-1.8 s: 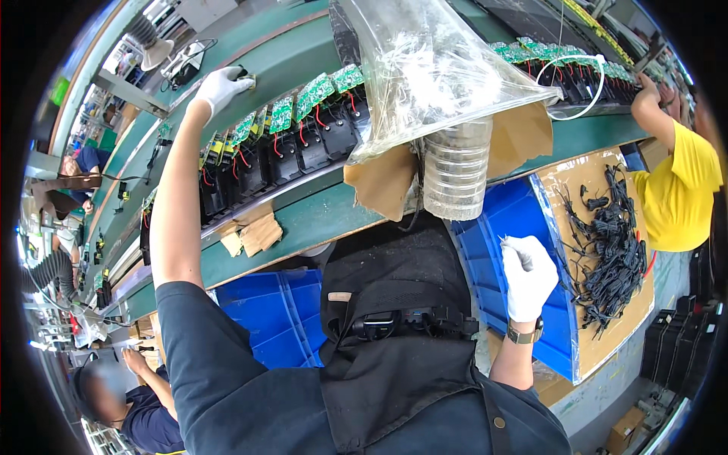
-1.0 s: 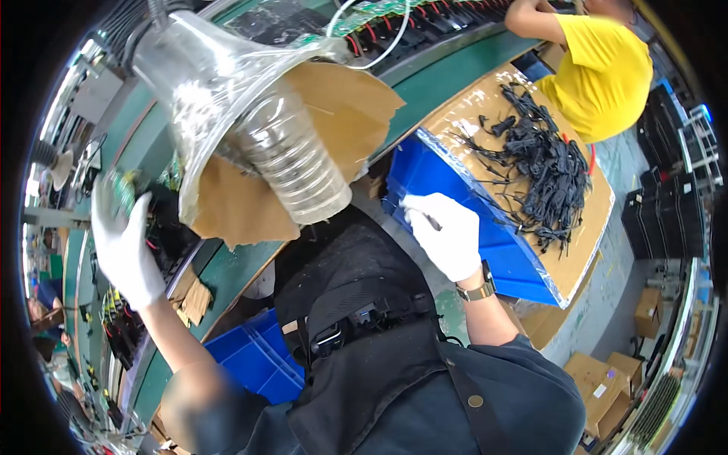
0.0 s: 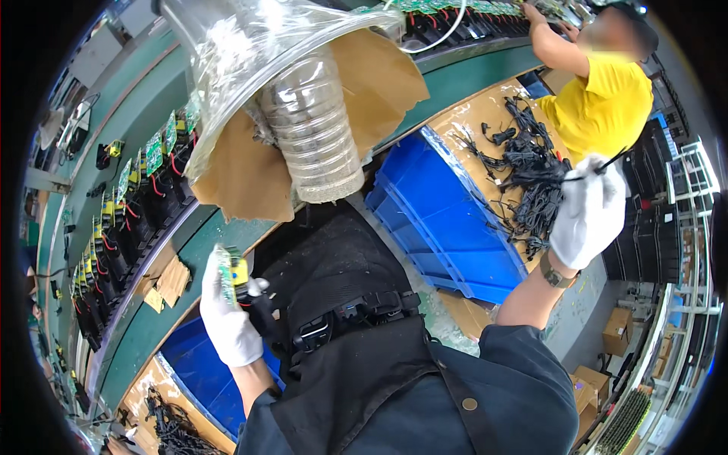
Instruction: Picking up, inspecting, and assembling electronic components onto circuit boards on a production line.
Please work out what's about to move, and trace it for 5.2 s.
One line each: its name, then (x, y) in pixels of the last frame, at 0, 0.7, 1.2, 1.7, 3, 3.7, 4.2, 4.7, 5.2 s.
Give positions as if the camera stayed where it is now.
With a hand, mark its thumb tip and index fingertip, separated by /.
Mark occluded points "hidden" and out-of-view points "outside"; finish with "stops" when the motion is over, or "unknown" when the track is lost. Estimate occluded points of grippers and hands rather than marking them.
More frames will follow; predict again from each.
green circuit board with black adapter case: (238, 282) (281, 300) (288, 300) (294, 296) (337, 236) (339, 232) stops
bundled black cable: (582, 175) (355, 261) (352, 256) (353, 257) hidden hidden hidden hidden hidden
thin silver solder wire: hidden (381, 254) (379, 249) (381, 257) (366, 215) (365, 209) (362, 207) (359, 205) (369, 210)
left hand: (242, 302)/(220, 249) (271, 331)/(287, 261) (278, 331)/(294, 262) (297, 334)/(289, 261) (343, 260)/(330, 219) stops
right hand: (582, 175)/(590, 161) (365, 279)/(354, 265) (366, 270)/(355, 262) (369, 276)/(357, 271) (389, 221)/(377, 212) (381, 216)/(372, 207) unknown

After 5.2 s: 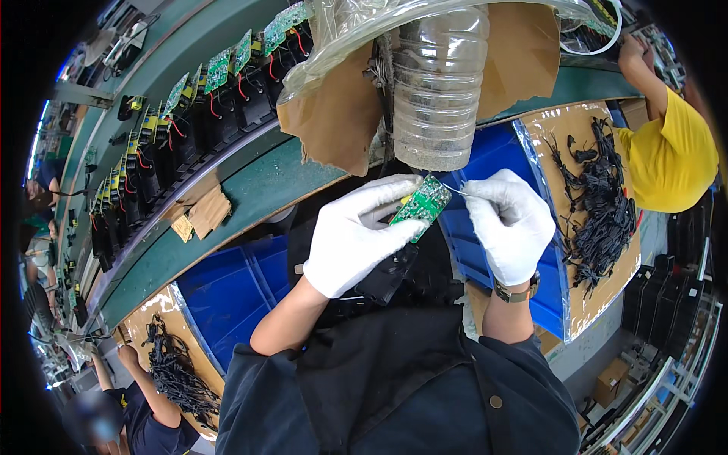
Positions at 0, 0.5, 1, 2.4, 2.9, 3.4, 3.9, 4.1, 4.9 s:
green circuit board with black adapter case: (420, 208) (423, 204) (423, 199) (107, 41) (192, 24) (191, 17) stops
green circuit board with black adapter case: hidden hidden hidden hidden hidden (257, 49) (141, 101) (188, 198) (346, 239)
bundled black cable: hidden hidden hidden (150, 31) (146, 47) (144, 63) stops
thin silver solder wire: (454, 190) (448, 183) (443, 181) (467, 194) (472, 193) (451, 193) hidden hidden hidden
right hand: (470, 202)/(466, 190) (462, 192)/(457, 183) (460, 189)/(454, 179) (474, 208)/(473, 197) (479, 207)/(477, 197) (462, 207)/(460, 199) (483, 198)/(481, 178) (546, 194)/(540, 175) (651, 214)/(652, 213)

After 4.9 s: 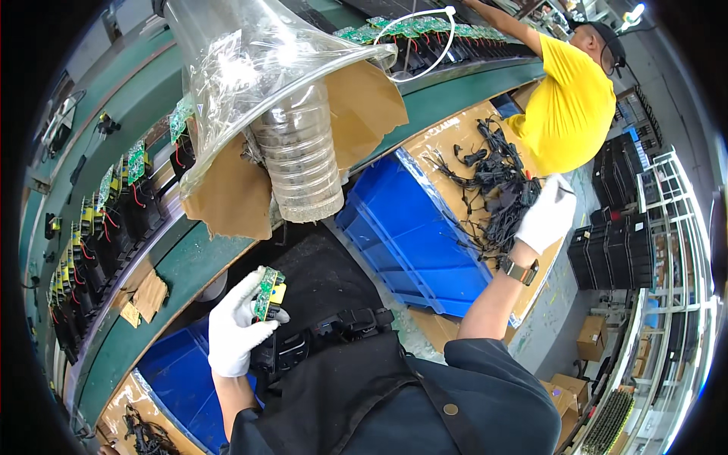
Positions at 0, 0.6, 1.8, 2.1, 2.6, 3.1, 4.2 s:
green circuit board with black adapter case: (270, 297) (284, 306) (298, 314) (302, 316) (306, 308) (300, 305) (289, 330)
bundled black cable: (535, 196) (526, 166) (542, 149) (583, 157) (591, 175) (600, 202) (323, 304)
left hand: (280, 330)/(260, 271) (296, 338)/(277, 280) unknown
right hand: (551, 181)/(552, 179) (550, 159)/(557, 153) (576, 159)/(573, 150) (575, 153)/(576, 150) (616, 164)/(618, 158) (628, 221)/(626, 215) (331, 325)/(321, 307)

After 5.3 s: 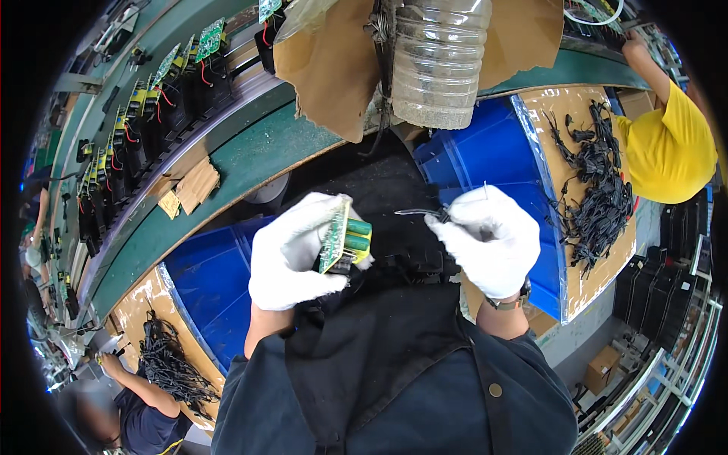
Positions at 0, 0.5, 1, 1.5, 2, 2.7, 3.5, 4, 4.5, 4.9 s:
green circuit board with black adapter case: (345, 241) (354, 248) (367, 244) (378, 233) (388, 300) (337, 271) (414, 178) (418, 170) (418, 168) (419, 174)
bundled black cable: (438, 214) (423, 221) (424, 227) (424, 234) hidden hidden hidden hidden hidden hidden
thin silver solder wire: (486, 190) (477, 196) (463, 197) (449, 198) (507, 172) (506, 173) (458, 162) (452, 150) (458, 146) (463, 143)
left hand: (350, 290)/(340, 197) (332, 294)/(364, 207) (361, 292)/(369, 207) (354, 277)/(372, 180) (373, 300)/(386, 254) (350, 287)/(359, 214) (407, 200)/(405, 154) (415, 192)/(411, 146) (412, 192)/(409, 145) (414, 194)/(411, 150)
right hand: (440, 225)/(450, 216) (416, 238)/(437, 224) unknown

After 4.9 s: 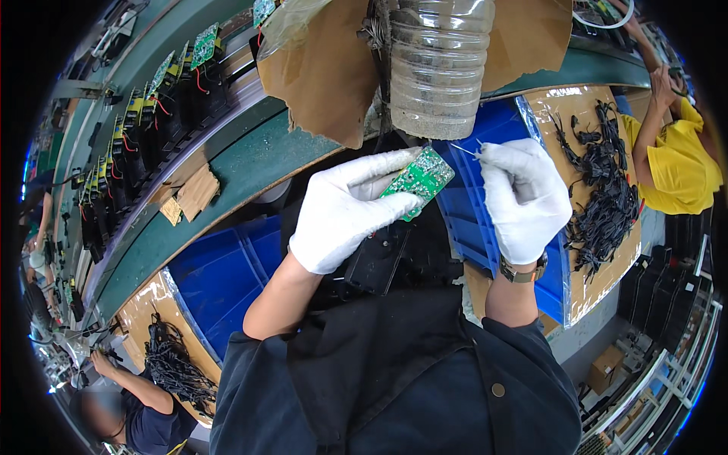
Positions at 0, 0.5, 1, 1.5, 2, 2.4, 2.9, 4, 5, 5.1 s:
green circuit board with black adapter case: (419, 183) (421, 178) (420, 175) (420, 189) (287, 318) hidden outside (185, 0) stops
green circuit board with black adapter case: hidden hidden hidden hidden hidden hidden hidden (139, 95) (188, 188) (189, 189)
bundled black cable: hidden hidden hidden hidden hidden (133, 114) hidden (144, 30) stops
thin silver solder wire: (464, 150) (454, 156) (449, 152) (459, 151) (476, 162) (474, 161) (479, 160) (462, 165) hidden hidden
left hand: (413, 204)/(411, 158) (417, 201)/(413, 152) (411, 198)/(405, 152) (415, 212)/(414, 164) (268, 332)/(257, 253) unknown
right hand: (483, 164)/(480, 155) (473, 166)/(469, 157) (468, 162)/(464, 153) (477, 164)/(473, 155) (491, 176)/(490, 168) (487, 176)/(483, 166) (490, 177)/(487, 165) (480, 183)/(480, 173) (587, 161)/(586, 159) (588, 160)/(588, 159)

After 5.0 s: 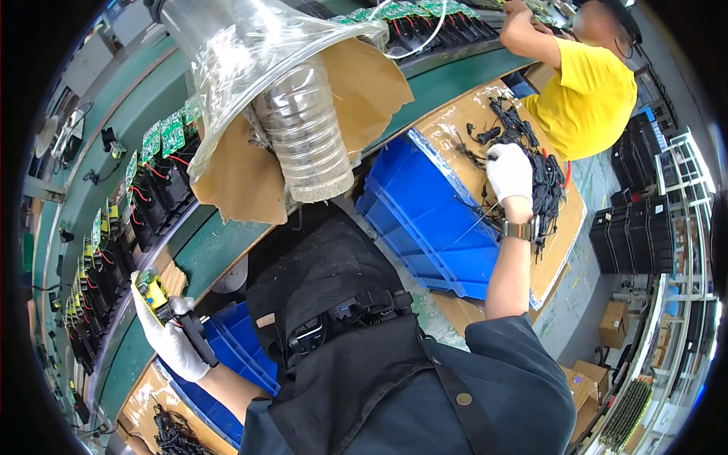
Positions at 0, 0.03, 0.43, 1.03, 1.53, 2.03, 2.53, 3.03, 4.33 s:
green circuit board with black adapter case: (156, 296) (157, 297) (172, 288) (283, 300) (286, 307) (288, 308) (293, 303) (297, 301) (331, 238)
bundled black cable: (498, 152) (500, 149) (555, 107) (379, 243) (339, 294) (336, 292) (336, 284) (338, 279) hidden
thin silver solder wire: hidden hidden hidden hidden (337, 266) (333, 264) (337, 256) (342, 248) (352, 213)
left hand: (163, 315)/(138, 281) (164, 314)/(140, 281) (188, 307)/(153, 269) (299, 342)/(265, 262) (268, 336)/(284, 276) (275, 344)/(295, 280) (289, 336)/(289, 275) (303, 340)/(291, 275) (332, 256)/(321, 220)
right hand: (493, 156)/(492, 154) (494, 154)/(494, 153) (578, 126)/(581, 122) (378, 246)/(378, 229) (340, 302)/(335, 285) (337, 301)/(332, 286) (338, 290)/(337, 276) (339, 289)/(335, 273) (375, 225)/(366, 214)

